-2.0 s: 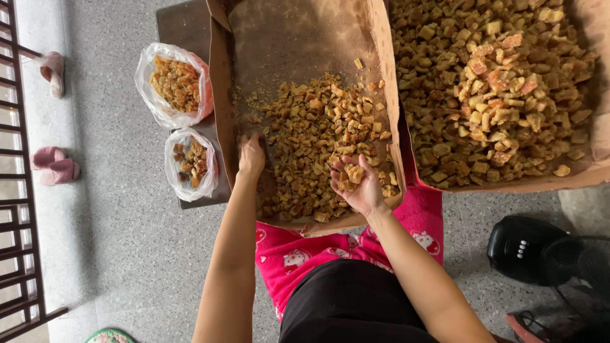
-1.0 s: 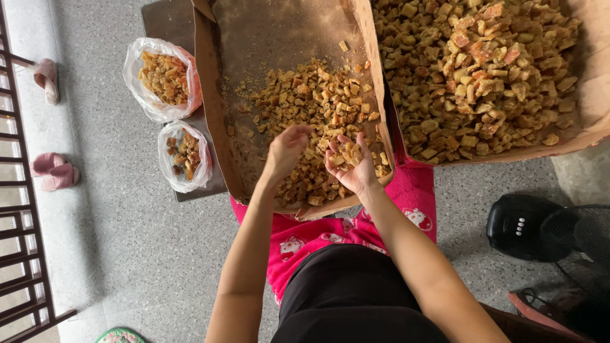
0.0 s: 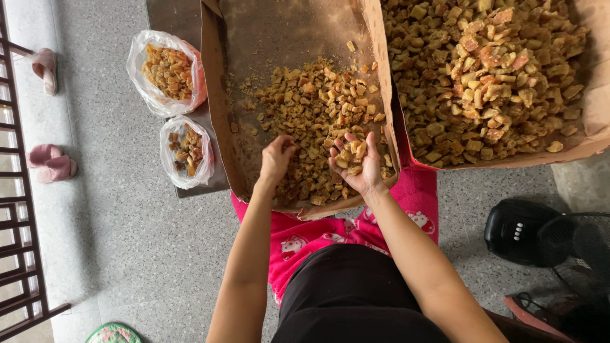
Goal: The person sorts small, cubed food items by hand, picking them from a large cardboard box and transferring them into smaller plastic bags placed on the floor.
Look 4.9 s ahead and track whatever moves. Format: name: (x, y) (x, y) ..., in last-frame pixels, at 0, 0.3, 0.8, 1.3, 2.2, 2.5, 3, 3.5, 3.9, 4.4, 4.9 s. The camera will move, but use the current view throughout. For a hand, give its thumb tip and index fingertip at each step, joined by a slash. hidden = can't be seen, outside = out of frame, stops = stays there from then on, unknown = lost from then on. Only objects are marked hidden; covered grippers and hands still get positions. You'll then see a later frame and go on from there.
handful of golden food cubes: (352, 156) (348, 156) (348, 156) (461, 74) hidden hidden hidden hidden hidden hidden hidden
handful of golden food cubes: hidden hidden hidden hidden hidden hidden hidden (339, 163) (339, 170) (362, 154) (365, 150)
left hand: (294, 144)/(291, 136) (296, 144)/(303, 139) (291, 153)/(282, 138) (285, 171)/(271, 151) (288, 169)/(284, 155) (288, 160)/(284, 152) (301, 147)/(301, 143) (330, 155)/(334, 149) (338, 154)/(338, 152) (322, 145)/(319, 121) (305, 142)/(306, 137)
right hand: (373, 134)/(348, 136) (367, 131)/(343, 131) (361, 131)/(346, 138) (505, 46)/(468, 51) (350, 151)/(347, 150) (350, 151)/(346, 150) (346, 150)/(342, 148) (343, 140)/(333, 153) (349, 142)/(329, 153) (380, 129)/(361, 141) (371, 131)/(361, 126)

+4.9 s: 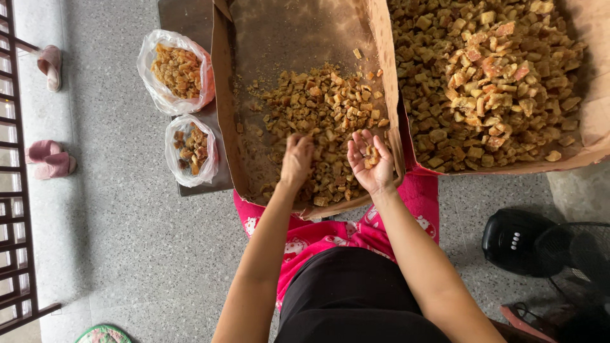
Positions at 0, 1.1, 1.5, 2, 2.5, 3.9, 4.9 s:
handful of golden food cubes: (370, 155) (351, 160) (351, 157) (355, 156) (359, 151) (343, 168) (356, 159)
left hand: (310, 146)/(311, 141) (327, 145)/(337, 135) (330, 147)/(333, 138) (319, 135)/(330, 129) (320, 144)/(325, 138) (329, 155)/(332, 142) (312, 134)/(311, 121)
right hand: (377, 137)/(366, 132) (351, 144)/(342, 140) (354, 143)/(348, 141) (372, 133)/(349, 133) (375, 136)/(365, 138) (340, 151)/(334, 151) (364, 140)/(355, 142)

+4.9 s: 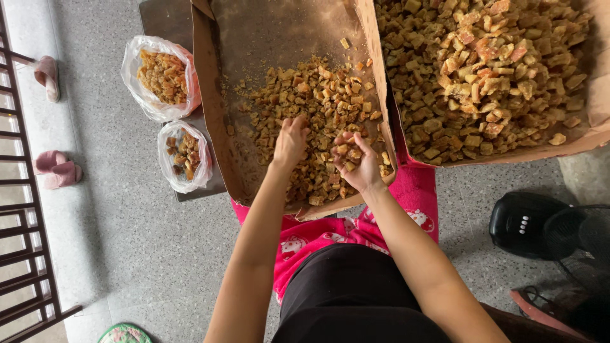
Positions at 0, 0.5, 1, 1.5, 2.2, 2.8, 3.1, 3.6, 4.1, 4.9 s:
handful of golden food cubes: (349, 155) (346, 156) (345, 156) (344, 160) (347, 158) (349, 157) (348, 157) (345, 160) (344, 161) (339, 165)
single golden food piece: hidden hidden (314, 135) (333, 144) (173, 168) hidden hidden hidden hidden hidden
left hand: (304, 131)/(302, 118) (302, 130)/(300, 127) (303, 133)/(314, 131) (325, 143)/(337, 137) (179, 161)/(170, 152) (183, 133)/(183, 125) (256, 104)/(260, 98) (273, 92)/(270, 86) (309, 99)/(299, 83) (326, 154)/(337, 141)
right hand: (356, 135)/(347, 137) (355, 135)/(347, 136) (356, 133)/(343, 135) (351, 136)/(332, 139) (356, 135)/(342, 139) (362, 131)/(342, 139) (360, 135)/(344, 143) (354, 139)/(340, 144) (352, 141)/(339, 144) (352, 140)/(332, 147)

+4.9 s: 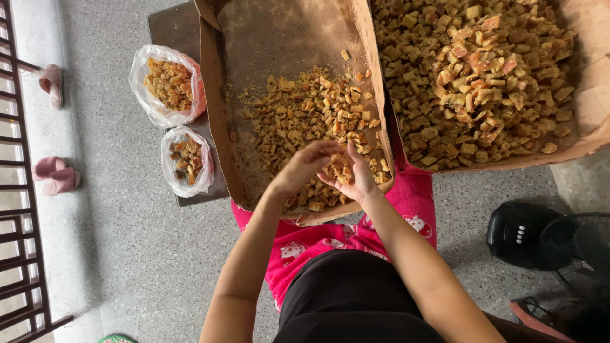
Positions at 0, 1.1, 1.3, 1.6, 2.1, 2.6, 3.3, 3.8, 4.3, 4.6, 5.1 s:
handful of golden food cubes: (339, 169) (338, 166) (337, 166) (338, 168) (337, 168) (338, 169) (343, 161) (348, 162) (349, 163) (346, 161) (448, 114)
left hand: (328, 156)/(338, 145) (326, 102)/(331, 96) (317, 120)/(321, 116) (298, 123)/(305, 115) (324, 113)/(330, 107) (334, 124)/(338, 119) (332, 140)/(337, 134) (333, 150)/(337, 138) (322, 146)/(338, 146) (308, 149)/(319, 153) (362, 162)/(364, 148)
right hand: (352, 144)/(332, 151) (341, 151)/(331, 149) (341, 151)/(331, 148) (340, 153)/(330, 150) (341, 152)/(331, 150) (338, 153)/(330, 151) (364, 141)/(340, 141) (358, 141)/(345, 140) (359, 142)/(345, 142) (356, 142)/(345, 141) (472, 98)/(464, 92)

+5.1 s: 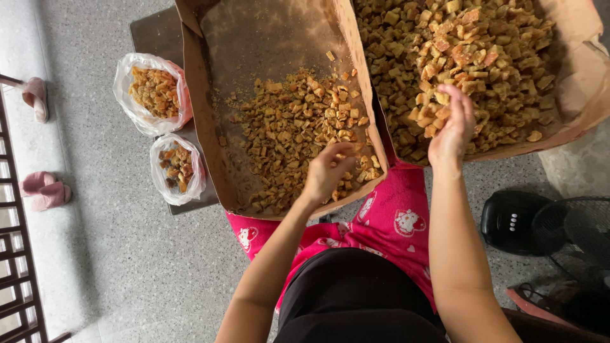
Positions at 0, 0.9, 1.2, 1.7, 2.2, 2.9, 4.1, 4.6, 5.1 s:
handful of golden food cubes: hidden hidden hidden (357, 162) (353, 160) (354, 162) (352, 165) (338, 174) (336, 188)
left hand: (351, 161)/(352, 148) (303, 175)/(307, 167) (303, 173)/(306, 166) (317, 127)/(319, 121) (343, 119)/(341, 116) (314, 130)/(320, 121) (330, 132)/(336, 126) (310, 140)/(313, 127) (337, 133)/(341, 123)
right hand: (454, 93)/(446, 87) (361, 128)/(353, 104) (346, 124)/(343, 119) (353, 140)/(355, 145) (357, 143)/(355, 143) (352, 143)/(351, 146) (356, 138)/(348, 145) (337, 157)/(327, 161) (324, 173)/(325, 185)

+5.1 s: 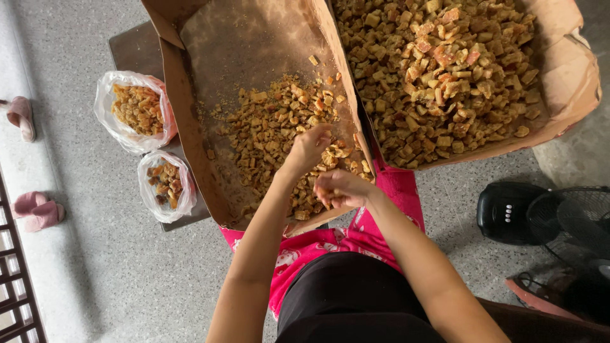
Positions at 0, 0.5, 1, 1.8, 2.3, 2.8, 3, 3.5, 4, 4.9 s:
handful of golden food cubes: (329, 194) hidden hidden (345, 155) (314, 148) (394, 103) (436, 78) hidden hidden hidden
left hand: (327, 138)/(330, 128) (361, 152)/(354, 128) (331, 148)/(329, 138) (319, 152)/(320, 149) (306, 158)/(307, 128) (304, 184)/(308, 170) (327, 205)/(333, 187) (293, 188)/(280, 153) (308, 201)/(269, 165) (308, 215)/(292, 190)
right hand: (315, 180)/(317, 192) (327, 216)/(331, 219) (330, 217)/(333, 220) (350, 135)/(340, 138) (335, 125)/(310, 129) (402, 83)/(397, 82) (446, 59)/(450, 53) (353, 195)/(337, 150) (318, 191)/(310, 148) (319, 213)/(319, 186)

